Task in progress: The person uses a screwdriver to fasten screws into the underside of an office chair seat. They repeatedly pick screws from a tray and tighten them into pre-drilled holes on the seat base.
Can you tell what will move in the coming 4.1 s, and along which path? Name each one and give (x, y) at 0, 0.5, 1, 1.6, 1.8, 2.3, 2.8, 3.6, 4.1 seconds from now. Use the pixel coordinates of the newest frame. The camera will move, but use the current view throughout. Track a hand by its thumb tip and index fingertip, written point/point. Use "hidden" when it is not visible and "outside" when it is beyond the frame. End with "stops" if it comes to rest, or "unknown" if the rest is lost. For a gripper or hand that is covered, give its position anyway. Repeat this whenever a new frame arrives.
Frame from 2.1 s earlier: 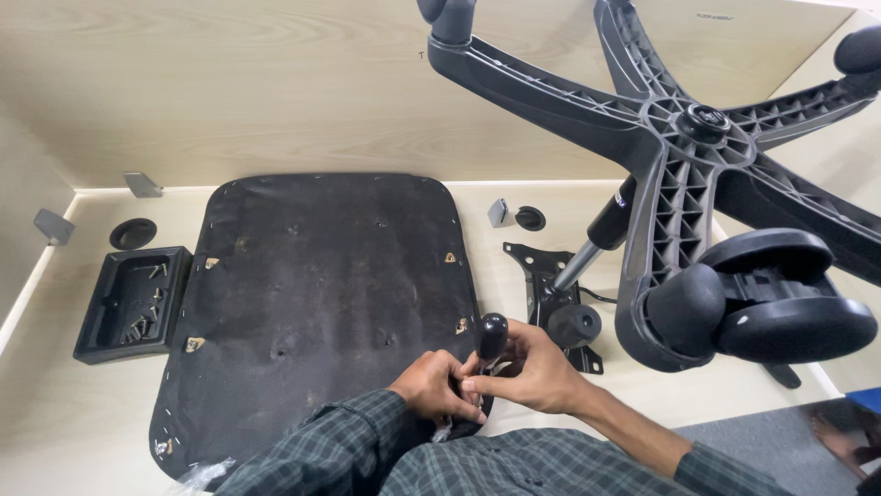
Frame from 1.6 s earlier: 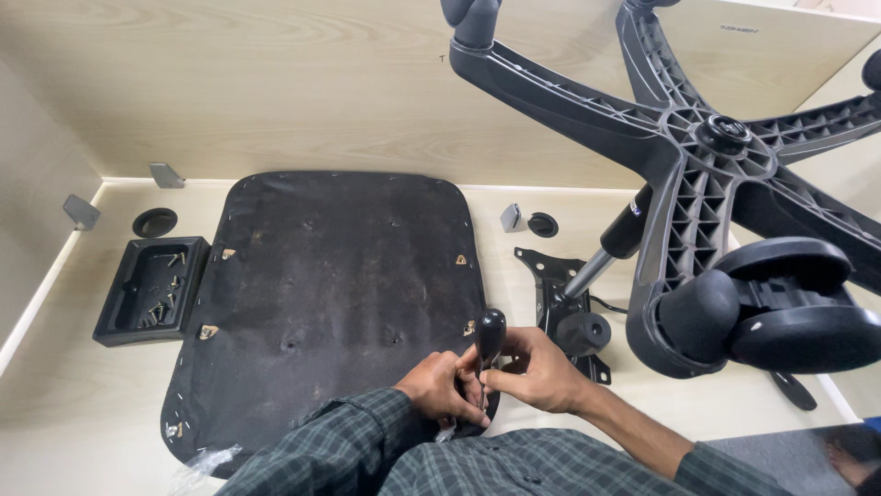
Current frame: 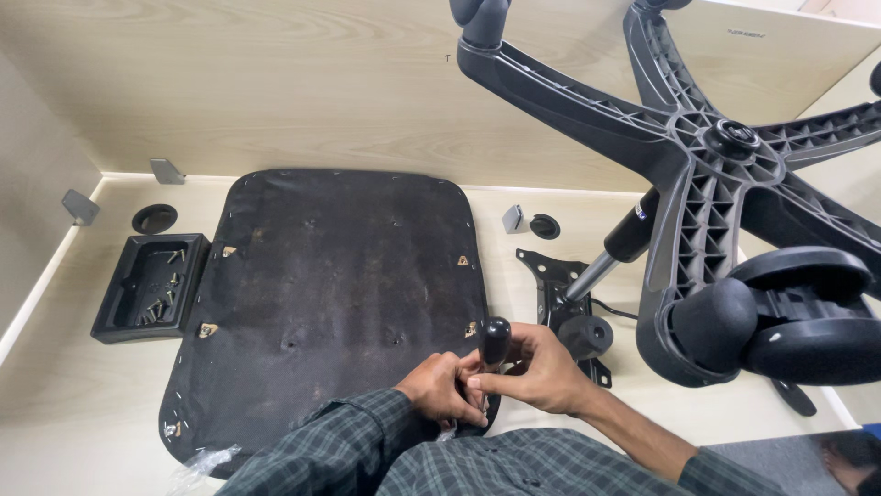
right hand: (478, 384)/(470, 361) (478, 387)/(482, 368) (487, 381)/(484, 363) (479, 376)/(486, 354) (482, 374)/(487, 356) (485, 374)/(477, 348) (468, 384)/(466, 362) (489, 375)/(470, 341) (471, 369)/(476, 345)

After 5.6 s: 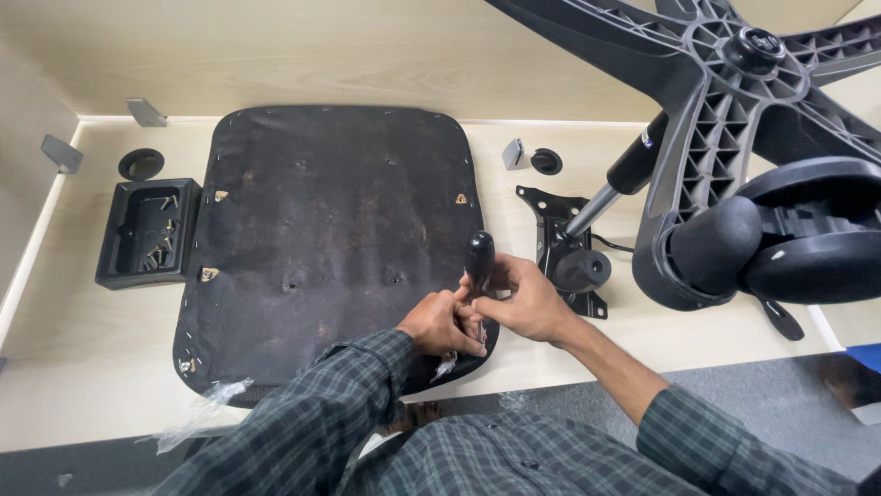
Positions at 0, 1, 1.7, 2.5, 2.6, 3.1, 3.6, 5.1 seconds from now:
black-handled screwdriver: (478, 281) (471, 296) (479, 296) (493, 289) (501, 284) (497, 295) (499, 320) (503, 317)
right hand: (474, 305)/(466, 282) (461, 318)/(464, 302) (474, 318)/(461, 301) (460, 289)/(471, 306) (467, 275)/(484, 304) (462, 299)/(477, 315) (480, 345)/(484, 346) (485, 353)/(488, 342)

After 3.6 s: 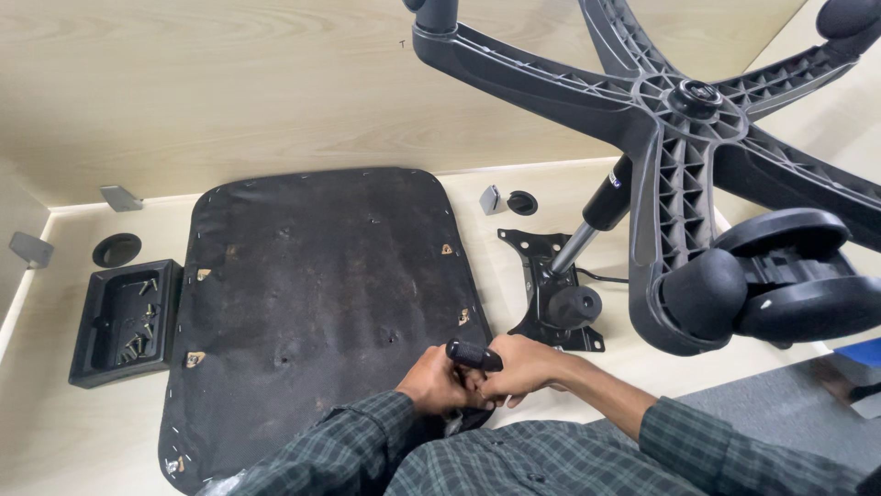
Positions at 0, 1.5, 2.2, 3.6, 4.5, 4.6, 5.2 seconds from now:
black-handled screwdriver: (501, 364) (504, 360) (508, 351) (500, 338) (504, 347) (507, 349) (496, 354)
right hand: (485, 392)/(489, 393) (491, 399)/(492, 387) (493, 386)/(510, 373) (467, 329)/(493, 353) (471, 337)/(488, 357) (471, 342)/(487, 362) (472, 368)/(480, 363)

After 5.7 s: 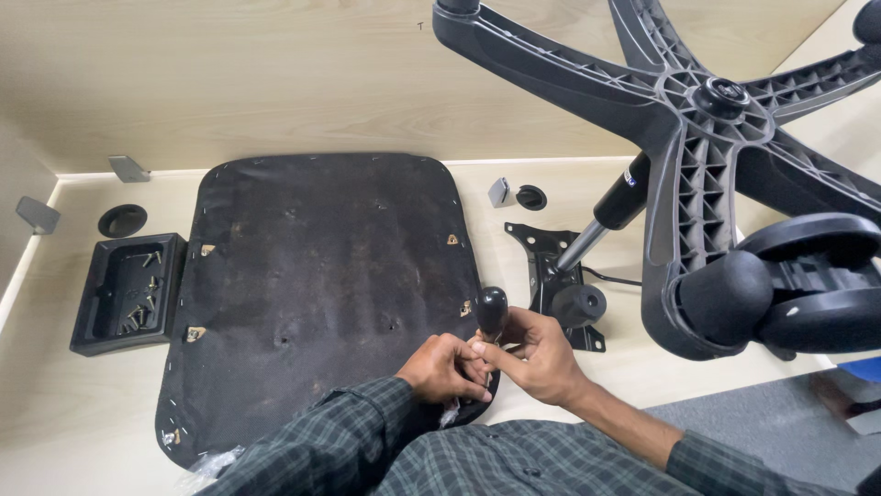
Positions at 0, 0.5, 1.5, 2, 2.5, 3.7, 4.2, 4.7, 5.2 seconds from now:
black-handled screwdriver: (490, 336) (492, 336) (504, 354) (501, 352) (496, 356) (494, 357) (488, 348) (492, 353) (516, 329)
right hand: (480, 348)/(477, 334) (482, 354)/(479, 329) (474, 366)/(499, 354) (472, 370)/(486, 354) (475, 370)/(479, 353) (476, 367)/(475, 351) (474, 366)/(473, 343) (472, 363)/(473, 350) (487, 331)/(492, 333)

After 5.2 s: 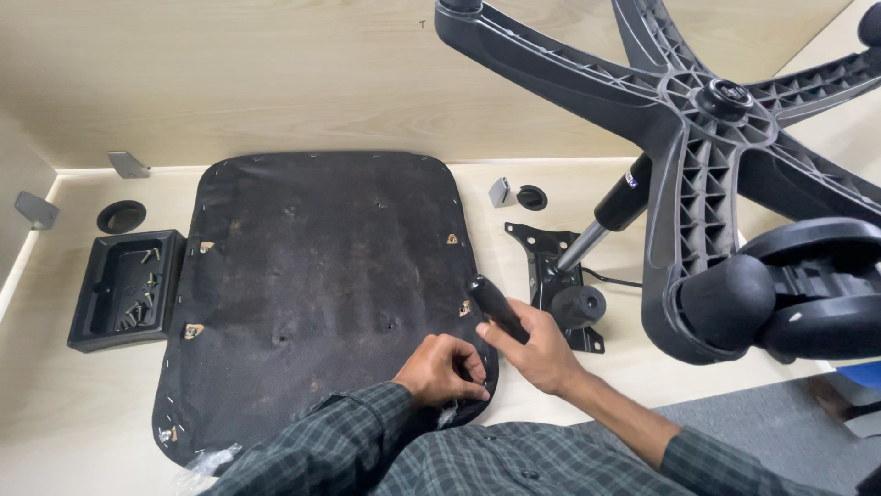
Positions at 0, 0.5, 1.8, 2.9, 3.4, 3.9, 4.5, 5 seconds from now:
black-handled screwdriver: (516, 329) (495, 346) stops
left hand: (483, 397)/(477, 382) (476, 396)/(468, 375) (476, 399)/(480, 370) stops
right hand: (486, 331)/(492, 333) (483, 382)/(477, 372) (481, 382)/(486, 370) stops

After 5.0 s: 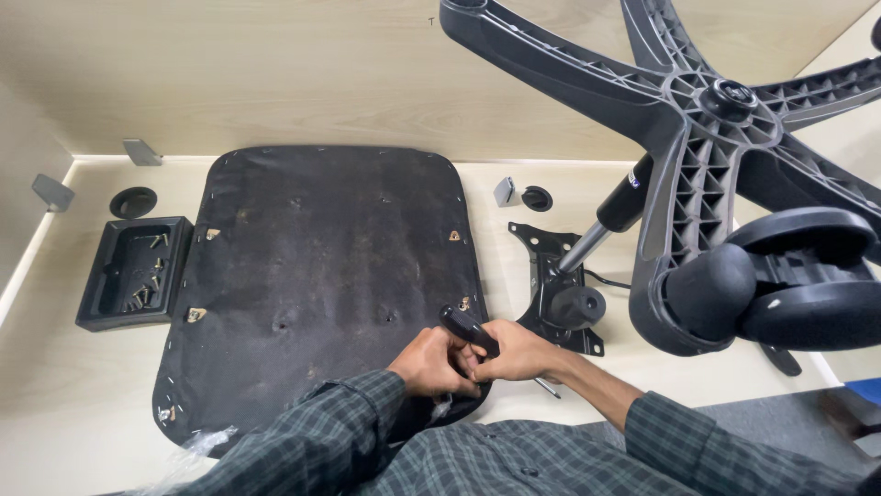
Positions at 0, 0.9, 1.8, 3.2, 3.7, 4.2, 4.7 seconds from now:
black-handled screwdriver: (491, 346) (506, 351) (497, 356) (287, 298) (277, 297) stops
left hand: (473, 394)/(477, 362) (482, 390)/(472, 376) (474, 392)/(467, 376) (245, 288)/(248, 282) (169, 295)/(159, 281) (170, 293)/(165, 271) (162, 277)/(159, 265)
right hand: (475, 375)/(486, 360) (490, 384)/(503, 374) (487, 381)/(497, 373) (261, 303)/(272, 301) (250, 305)/(264, 302) stops

